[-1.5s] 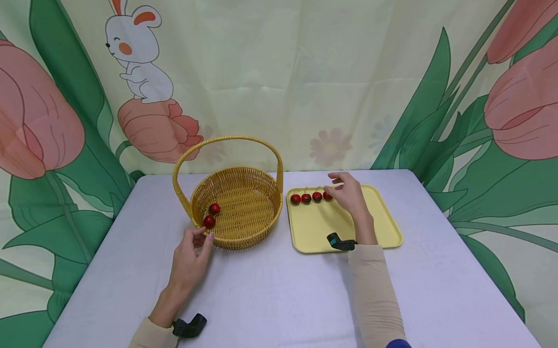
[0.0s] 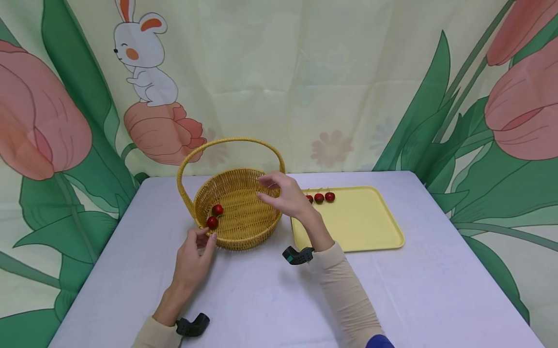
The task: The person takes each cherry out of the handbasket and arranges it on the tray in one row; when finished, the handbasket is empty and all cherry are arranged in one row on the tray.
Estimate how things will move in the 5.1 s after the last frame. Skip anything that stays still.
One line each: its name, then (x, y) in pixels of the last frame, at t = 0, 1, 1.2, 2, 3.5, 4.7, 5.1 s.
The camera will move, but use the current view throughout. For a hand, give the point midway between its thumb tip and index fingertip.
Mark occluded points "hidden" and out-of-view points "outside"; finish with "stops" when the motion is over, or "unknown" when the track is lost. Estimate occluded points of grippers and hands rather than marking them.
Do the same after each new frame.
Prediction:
red cherry: (212, 222) (212, 222) (212, 222) (215, 226) (242, 211) (297, 181) (310, 183)
right hand: (261, 189) (222, 210) (218, 216) (214, 231) (240, 214) (297, 184) (310, 184)

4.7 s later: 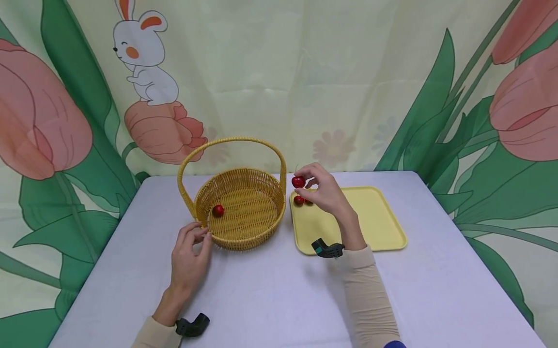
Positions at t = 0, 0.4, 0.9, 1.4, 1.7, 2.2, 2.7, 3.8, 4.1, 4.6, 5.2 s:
red cherry: (298, 182) (312, 183) (326, 183) (336, 188) (341, 191) stops
right hand: (298, 184) (312, 184) (328, 184) (339, 188) (344, 191) (345, 194) (347, 192) (331, 176) (321, 176) (301, 179) (261, 184)

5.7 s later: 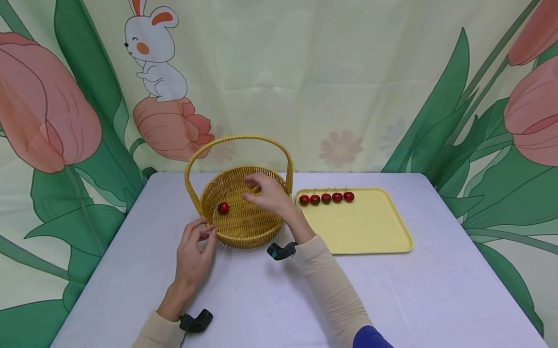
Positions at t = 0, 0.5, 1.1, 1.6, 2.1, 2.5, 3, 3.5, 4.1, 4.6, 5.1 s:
red cherry: (223, 208) (223, 208) (224, 208) (224, 213) (226, 214) (230, 211) (243, 206) (269, 199) (302, 191) (323, 186) (344, 185)
right hand: (245, 189) (231, 195) (220, 207) (222, 216) (225, 219) (230, 214) (243, 208) (270, 202) (303, 195) (326, 188) (348, 186)

